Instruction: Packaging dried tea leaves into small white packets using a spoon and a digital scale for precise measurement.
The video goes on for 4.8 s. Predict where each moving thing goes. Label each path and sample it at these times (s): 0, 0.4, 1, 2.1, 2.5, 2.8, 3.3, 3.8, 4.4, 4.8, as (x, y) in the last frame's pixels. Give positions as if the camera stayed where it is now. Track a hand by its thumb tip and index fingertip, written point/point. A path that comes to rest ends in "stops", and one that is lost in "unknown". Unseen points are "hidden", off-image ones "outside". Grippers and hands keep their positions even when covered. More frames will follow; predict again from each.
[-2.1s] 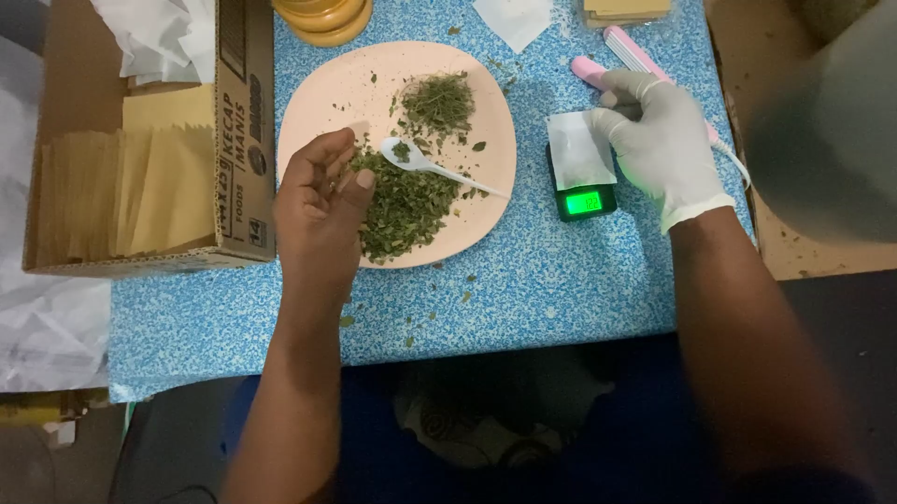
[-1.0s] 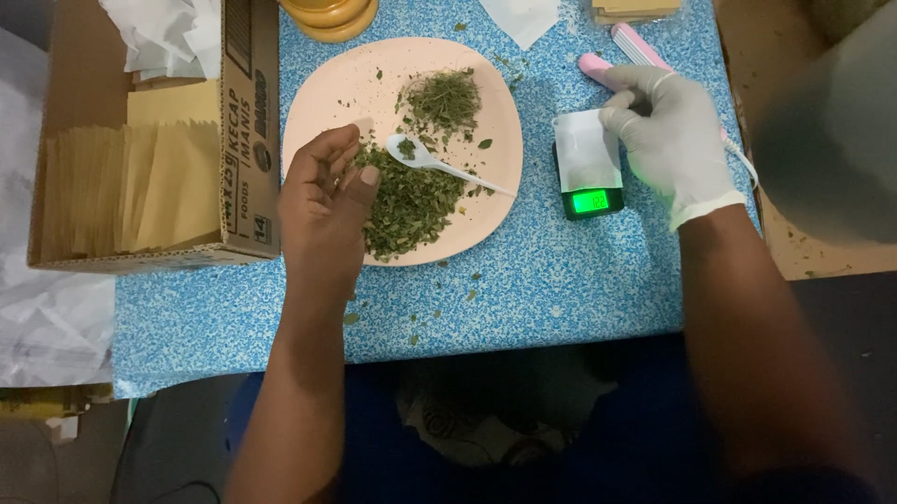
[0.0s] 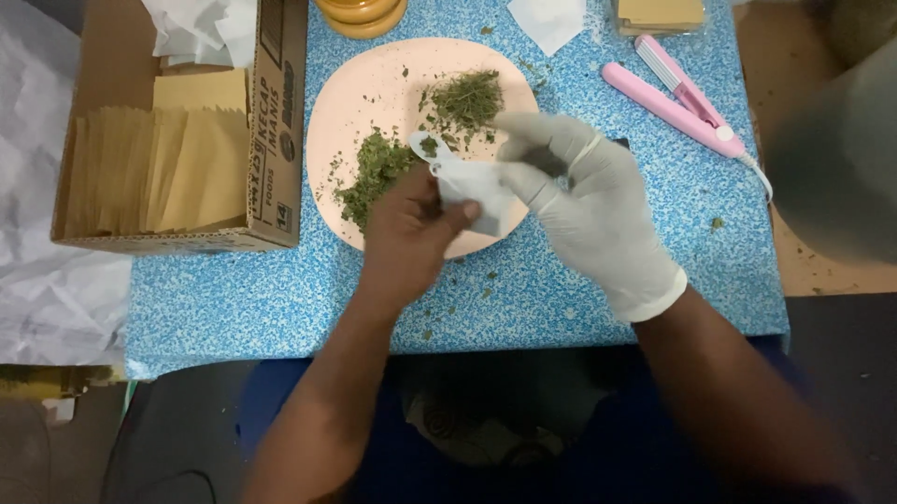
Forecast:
small white tea bag: (474, 195) (358, 161) (369, 165) (411, 184) (419, 188) (424, 185) (437, 193) (441, 192) (443, 192) (429, 177)
white plastic spoon: (442, 157) (442, 157) (463, 156) (482, 137) (488, 149) (493, 156) (491, 174) (497, 172) (496, 174) (489, 158)
left hand: (474, 208)/(471, 189) (354, 150)/(352, 144) (347, 157)/(359, 176) (393, 171)/(390, 188) (402, 175)/(413, 160) (404, 176)/(415, 162) (464, 230)/(439, 153) (440, 225)/(442, 157) (439, 221)/(441, 156) (429, 210)/(418, 142)
right hand: (507, 172)/(497, 124) (499, 178)/(496, 151) (502, 167)/(506, 161) (546, 146)/(532, 129) (546, 152)/(534, 140) (547, 155)/(540, 144) (546, 168)/(534, 161) (554, 172)/(545, 156) (552, 171)/(542, 161) (558, 157)/(542, 152)

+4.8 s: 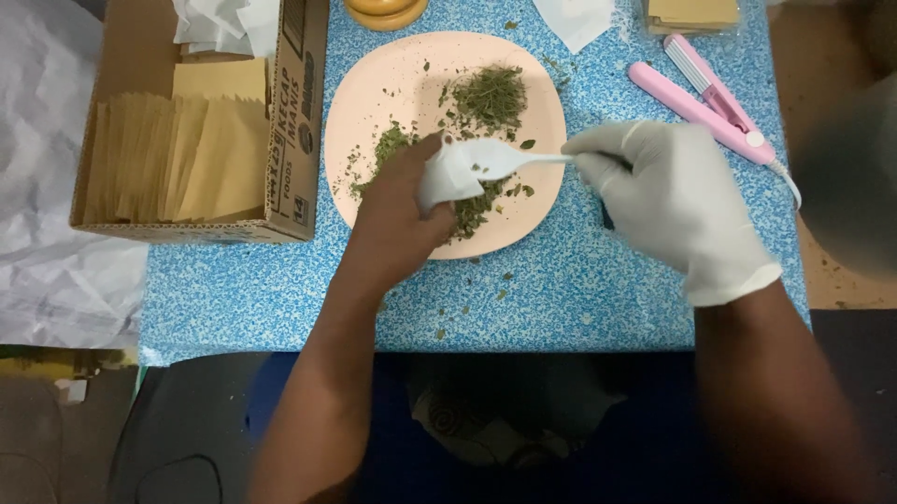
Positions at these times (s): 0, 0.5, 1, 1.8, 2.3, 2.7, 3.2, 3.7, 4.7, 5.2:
small white tea bag: (448, 175) (421, 156) (450, 154) (488, 163) (498, 178) (539, 154) (656, 138) (636, 149) stops
white plastic spoon: (516, 158) (495, 151) hidden hidden (506, 158) stops
left hand: (447, 208)/(438, 138) (452, 171)/(412, 125) (453, 183)/(440, 143) (499, 189)/(473, 132) (466, 177)/(456, 141) (495, 193)/(479, 143) (473, 181)/(460, 137) stops
right hand: (583, 158)/(567, 153) (533, 150)/(539, 155) (491, 167)/(487, 137) (505, 174)/(498, 156) (517, 184)/(510, 163) (545, 164)/(542, 137) (677, 156)/(662, 153) (660, 163)/(657, 118) (709, 131)/(712, 96) (715, 129)/(712, 95)

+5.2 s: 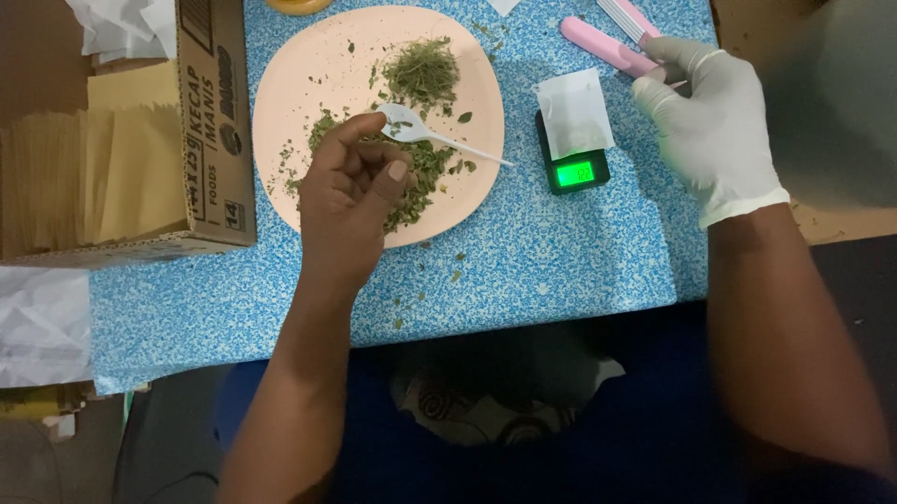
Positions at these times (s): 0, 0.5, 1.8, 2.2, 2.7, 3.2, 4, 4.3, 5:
small white tea bag: (575, 113) (575, 113) (589, 92) (496, 148) (434, 134) (439, 139) stops
left hand: (398, 164)/(380, 122) (398, 166)/(383, 122) (441, 187)/(436, 146) (501, 200)/(470, 147) (436, 178)/(394, 119) (440, 182)/(403, 123) stops
right hand: (646, 79)/(641, 43) (647, 77)/(641, 42) (618, 87)/(616, 15) (526, 137)/(514, 76) (526, 142)/(560, 68) (539, 136)/(573, 57) (643, 164)/(577, 124) (641, 171)/(577, 123) (642, 173)/(576, 124)

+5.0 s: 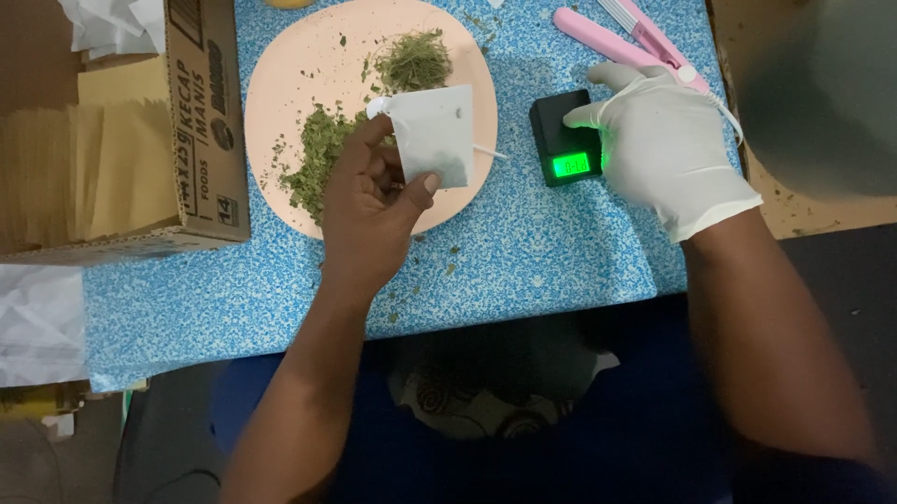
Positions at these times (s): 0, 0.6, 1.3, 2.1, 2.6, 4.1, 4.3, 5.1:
small white tea bag: (432, 137) (425, 133) (427, 134) (434, 140) (463, 151) (568, 112) stops
left hand: (433, 178)/(393, 117) (423, 175)/(381, 114) (426, 176)/(384, 116) (434, 180)/(394, 120) (465, 194)/(434, 138) (433, 177)/(407, 119) stops
right hand: (636, 165)/(569, 116) (653, 114)/(606, 120) (640, 147)/(604, 158) (640, 136)/(594, 138) (492, 162)/(475, 115) (656, 53)/(675, 12) (662, 53)/(675, 10) (664, 50)/(675, 13)

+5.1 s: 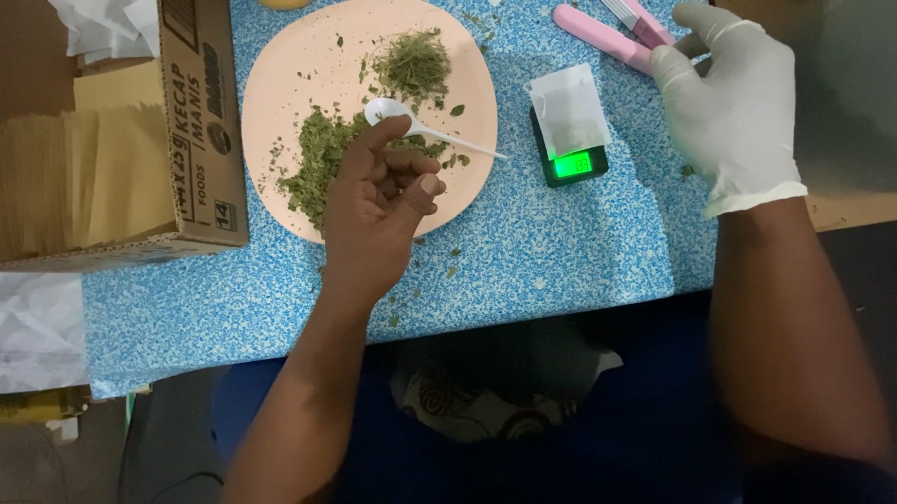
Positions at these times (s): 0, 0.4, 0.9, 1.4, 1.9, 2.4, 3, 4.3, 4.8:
small white tea bag: (569, 111) (569, 111) (569, 111) (568, 114) (571, 114) (523, 113) (338, 150) (319, 143) (335, 159)
white plastic spoon: (423, 129) (423, 129) (423, 129) (423, 129) (423, 129) (423, 129) (423, 129) (373, 71) (382, 121)
left hand: (429, 176)/(407, 124) (429, 177)/(407, 124) (431, 177)/(407, 122) (425, 173)/(404, 124) (420, 170)/(398, 118) (408, 169)/(384, 113) (321, 153)/(314, 132) (293, 141)/(292, 168) (314, 148)/(318, 129)
right hand: (666, 46)/(677, 7) (663, 48)/(677, 8) (664, 45)/(676, 7) (589, 68)/(565, 19) (591, 52)/(562, 28) (543, 71)/(525, 22) (405, 96)/(375, 52) (428, 70)/(429, 52) (422, 95)/(418, 88)

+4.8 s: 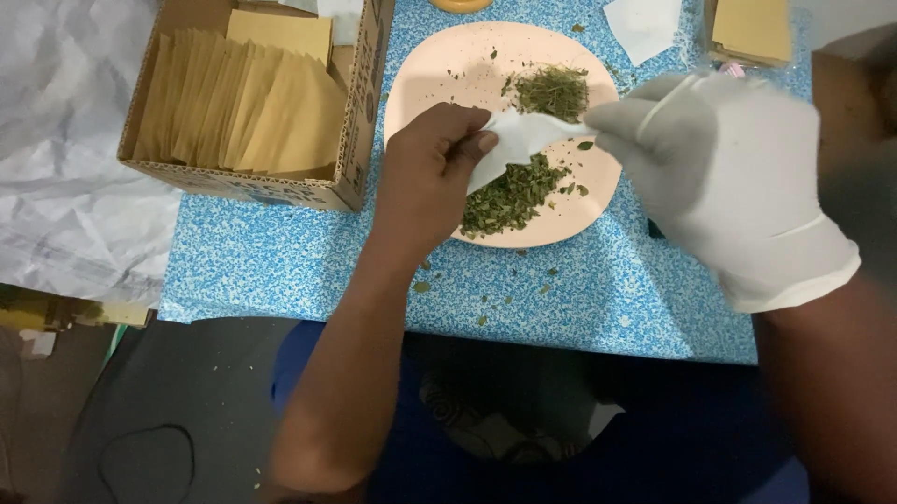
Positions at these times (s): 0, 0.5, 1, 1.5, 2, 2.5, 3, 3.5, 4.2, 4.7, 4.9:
small white tea bag: (495, 151) (510, 129) (534, 138) (533, 137) (537, 141) (527, 136) (516, 117) (448, 70) (475, 101) (617, 123) (715, 122)
white plastic spoon: (563, 130) (590, 114) (585, 132) (588, 132) (583, 142) (586, 134) (631, 109) (574, 128) (541, 154) stops
left hand: (484, 136)/(488, 121) (487, 151)/(471, 84) (505, 157)/(492, 93) (508, 159)/(503, 119) (510, 160)/(508, 119) (499, 151)/(493, 110) (488, 141)/(470, 96) (456, 119)/(423, 63) (465, 113)/(464, 99) (543, 155)/(538, 128) (556, 170)/(559, 149)
right hand: (606, 119)/(594, 111) (641, 119)/(629, 97) (629, 138)/(617, 114) (639, 132)/(625, 118) (621, 140)/(608, 134) (627, 141)/(617, 140) (667, 126)/(652, 113) (603, 138)/(594, 128) (549, 134)/(541, 99) (631, 142)/(619, 123) (731, 144)/(731, 124)

